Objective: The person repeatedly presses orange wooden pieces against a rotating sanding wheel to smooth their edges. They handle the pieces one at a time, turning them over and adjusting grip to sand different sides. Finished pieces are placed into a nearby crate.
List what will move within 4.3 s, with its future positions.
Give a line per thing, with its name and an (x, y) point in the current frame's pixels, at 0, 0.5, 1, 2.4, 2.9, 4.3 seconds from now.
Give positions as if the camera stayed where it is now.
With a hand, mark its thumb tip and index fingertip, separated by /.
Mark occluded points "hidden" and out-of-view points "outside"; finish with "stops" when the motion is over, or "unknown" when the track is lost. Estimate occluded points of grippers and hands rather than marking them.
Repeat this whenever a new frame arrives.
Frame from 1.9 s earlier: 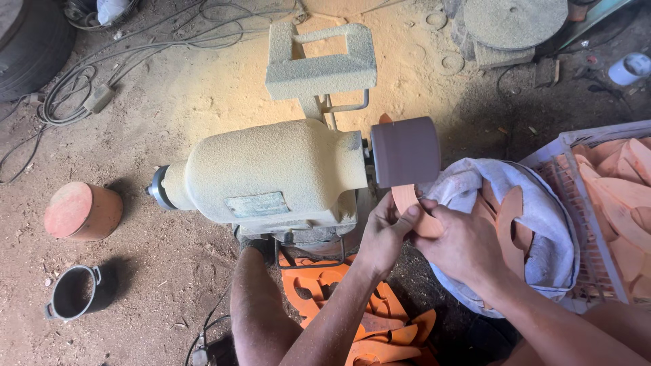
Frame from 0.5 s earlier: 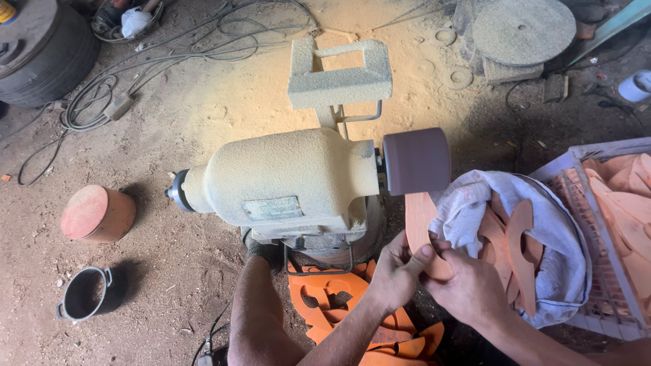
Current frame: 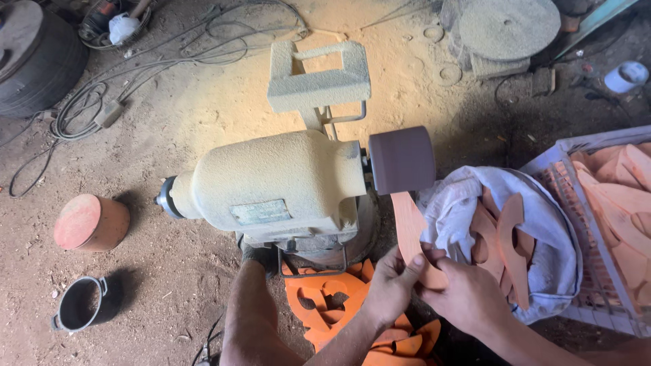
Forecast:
curved orange wooden piece: (409, 232) (401, 199) (407, 246) (413, 200) (414, 239) (420, 226)
left hand: (421, 256)/(430, 250) (415, 211)/(423, 198) (413, 272)/(410, 267) (420, 248)/(399, 236) (433, 288)/(409, 265) (431, 282)/(412, 265)
right hand: (421, 290)/(433, 258) (420, 241)/(430, 224) (434, 281)/(450, 263) (414, 220)/(404, 197) (418, 266)/(410, 253) (418, 256)/(411, 238)

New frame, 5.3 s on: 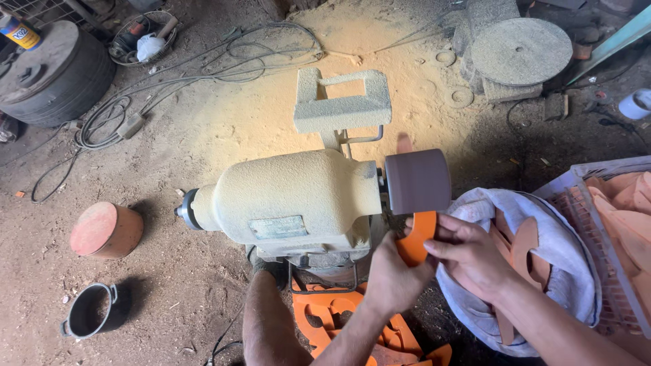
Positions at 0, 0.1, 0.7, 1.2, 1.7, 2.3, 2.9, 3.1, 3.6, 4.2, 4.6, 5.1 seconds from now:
curved orange wooden piece: (424, 217) (417, 216) (425, 248) (410, 222) (446, 292) (432, 227) (429, 227) (426, 236) (425, 267) (415, 234) (425, 283) (422, 236)
left hand: (432, 257)/(411, 241) (425, 243)/(408, 217) (432, 294)/(418, 266) (423, 243)/(417, 223) (407, 348)/(399, 314) (437, 260)/(444, 231) (426, 278)/(433, 224) (430, 292)/(439, 239) (441, 289)/(445, 279) (432, 247)/(435, 238) (443, 302)/(446, 290) (434, 239)/(437, 236)
right hand: (430, 246)/(417, 222) (427, 236)/(415, 210) (427, 289)/(417, 253) (424, 235)/(415, 210) (479, 294)/(489, 233) (440, 265)/(438, 253) (438, 257)/(422, 241) (446, 273)/(429, 256) (456, 313)/(452, 291) (438, 273)/(437, 251) (450, 325)/(455, 300) (446, 277)/(445, 255)

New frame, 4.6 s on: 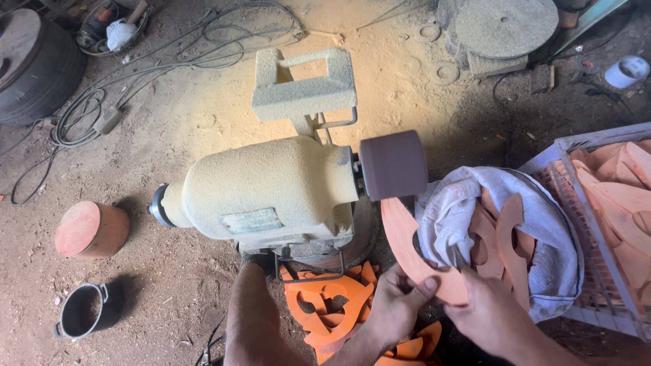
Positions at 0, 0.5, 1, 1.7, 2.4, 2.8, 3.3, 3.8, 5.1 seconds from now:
curved orange wooden piece: (411, 258) (406, 211) (414, 262) (410, 248) (514, 235) stops
curved orange wooden piece: hidden hidden hidden hidden hidden (389, 326) (422, 267) (418, 267) (409, 200)
left hand: (432, 275)/(435, 263) (421, 214)/(424, 210) (434, 270)/(436, 256) (429, 258)/(431, 249) outside/(400, 363) outside (387, 304)/(373, 298) (415, 300)/(421, 301) (413, 248)/(399, 225)
right hand: (441, 297)/(445, 272) (434, 251)/(433, 229) (451, 303)/(449, 269) (438, 292)/(437, 263) (497, 288)/(514, 257) (374, 318)/(389, 298) (425, 239)/(427, 232) (437, 259)/(427, 251) (413, 225)/(405, 202)

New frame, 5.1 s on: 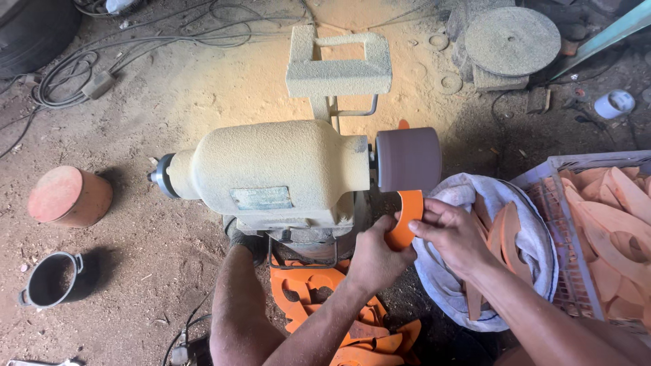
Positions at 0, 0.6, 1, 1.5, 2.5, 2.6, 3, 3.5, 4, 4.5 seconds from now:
curved orange wooden piece: (411, 200) (410, 229) (405, 195) (407, 226) (404, 194) (408, 194) (404, 205) (406, 195) (436, 297) (410, 207)
left hand: (411, 247)/(399, 224) (414, 286)/(405, 260) (409, 227)/(397, 204) (410, 278)/(398, 253) (401, 206)/(406, 211) (401, 217)/(405, 220) (396, 243)/(404, 250) (405, 212)/(409, 216) (399, 306)/(395, 308) (422, 226)/(429, 220)
right hand: (412, 225)/(406, 202) (415, 262)/(411, 243) (406, 207)/(399, 188) (407, 263)/(404, 237) (413, 212)/(402, 190) (413, 225)/(402, 196) (411, 243)/(396, 218) (415, 229)/(404, 193) (468, 287)/(470, 241) (428, 240)/(436, 226)

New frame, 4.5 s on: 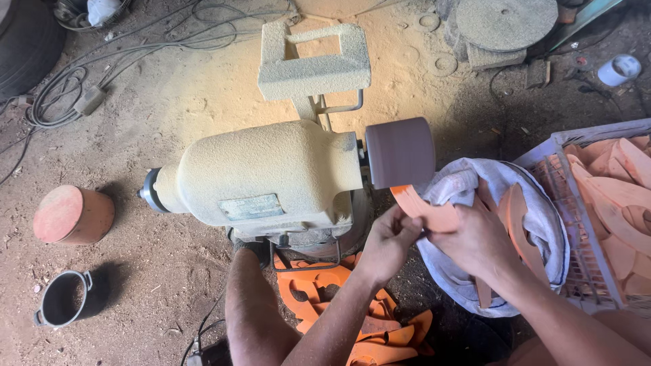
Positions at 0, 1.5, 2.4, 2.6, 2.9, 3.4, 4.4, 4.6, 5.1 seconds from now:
curved orange wooden piece: (409, 200) (410, 186) (401, 221) (411, 189) (406, 188) (414, 249) (394, 191) (403, 189) (413, 235)
left hand: (422, 220)/(429, 212) (421, 186)/(425, 187) (429, 248)/(427, 234) (426, 199)/(427, 189) (421, 204)/(421, 189) (426, 277)/(427, 261) (399, 219)/(391, 210) (394, 233)/(388, 219) (404, 288)/(400, 268)
right hand: (429, 232)/(437, 218) (424, 201)/(432, 194) (432, 254)/(443, 247) (432, 210)/(442, 197) (424, 213)/(434, 205) (436, 305)/(442, 276) (405, 196)/(398, 183) (403, 208)/(395, 187) (408, 266)/(400, 246)

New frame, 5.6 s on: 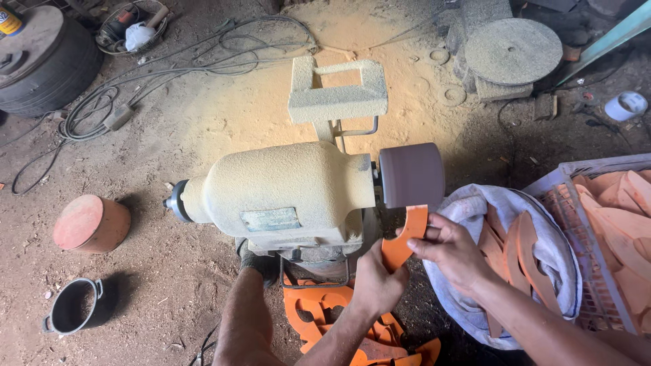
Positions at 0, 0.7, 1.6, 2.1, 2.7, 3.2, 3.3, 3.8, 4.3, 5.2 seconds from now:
curved orange wooden piece: (416, 216) (409, 218) (409, 246) (403, 210) (447, 311) (420, 229) (413, 219) (410, 215) (417, 264) (413, 239)
left hand: (401, 267)/(397, 252) (408, 247)/(409, 243) (419, 283)/(415, 263) (419, 222)/(412, 214) (414, 324)/(411, 298) (437, 250)/(439, 231) (429, 234)/(434, 218) (431, 231)/(429, 214) (443, 298)/(443, 277) (434, 273)/(433, 256)
right hand: (412, 244)/(405, 220) (420, 234)/(408, 210) (426, 282)/(408, 248) (427, 219)/(411, 193) (486, 290)/(477, 249) (437, 274)/(451, 252) (418, 261)/(421, 237) (423, 251)/(427, 230) (432, 323)/(431, 277) (428, 294)/(429, 262)

